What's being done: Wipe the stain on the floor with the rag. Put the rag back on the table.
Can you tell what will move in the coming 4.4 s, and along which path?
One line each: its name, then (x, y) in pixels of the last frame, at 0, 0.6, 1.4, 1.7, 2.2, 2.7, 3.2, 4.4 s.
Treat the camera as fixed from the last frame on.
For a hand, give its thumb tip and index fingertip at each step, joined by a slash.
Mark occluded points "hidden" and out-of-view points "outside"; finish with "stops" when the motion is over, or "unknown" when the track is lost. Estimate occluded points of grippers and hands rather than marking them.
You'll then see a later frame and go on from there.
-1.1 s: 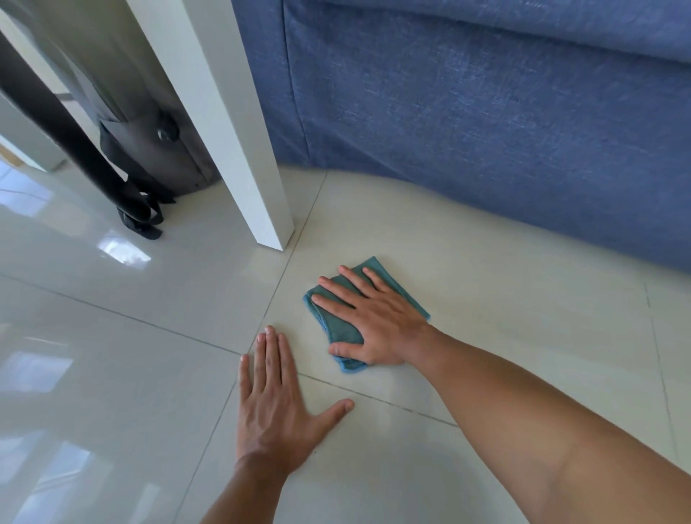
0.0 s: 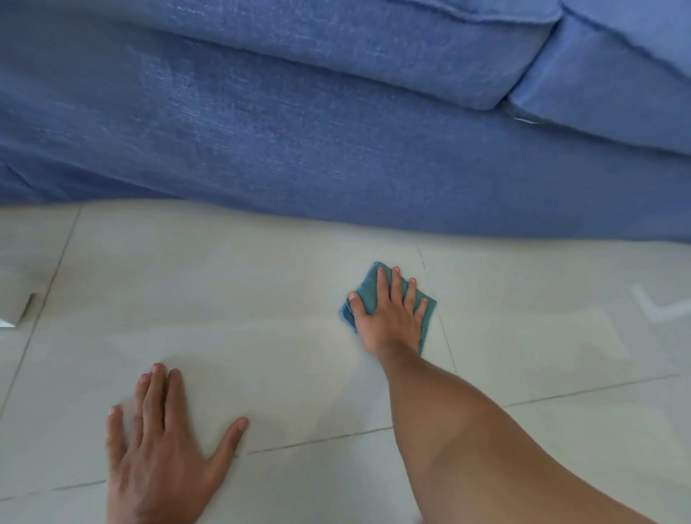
teal folded rag: (388, 306) (264, 290) (179, 306) (194, 331) (215, 335) (193, 322) (199, 315) hidden
left hand: (242, 421)/(173, 378) (241, 418)/(176, 377) (191, 410)/(177, 383) (145, 408)/(157, 394) (168, 339)/(146, 303) (136, 294)/(126, 292) (166, 320)/(172, 284) unknown
right hand: (355, 293)/(384, 268) (223, 314)/(223, 265) (126, 338)/(119, 285) (155, 347)/(145, 318) (225, 298)/(214, 291) (224, 273)/(223, 267) (239, 309)/(224, 295) unknown

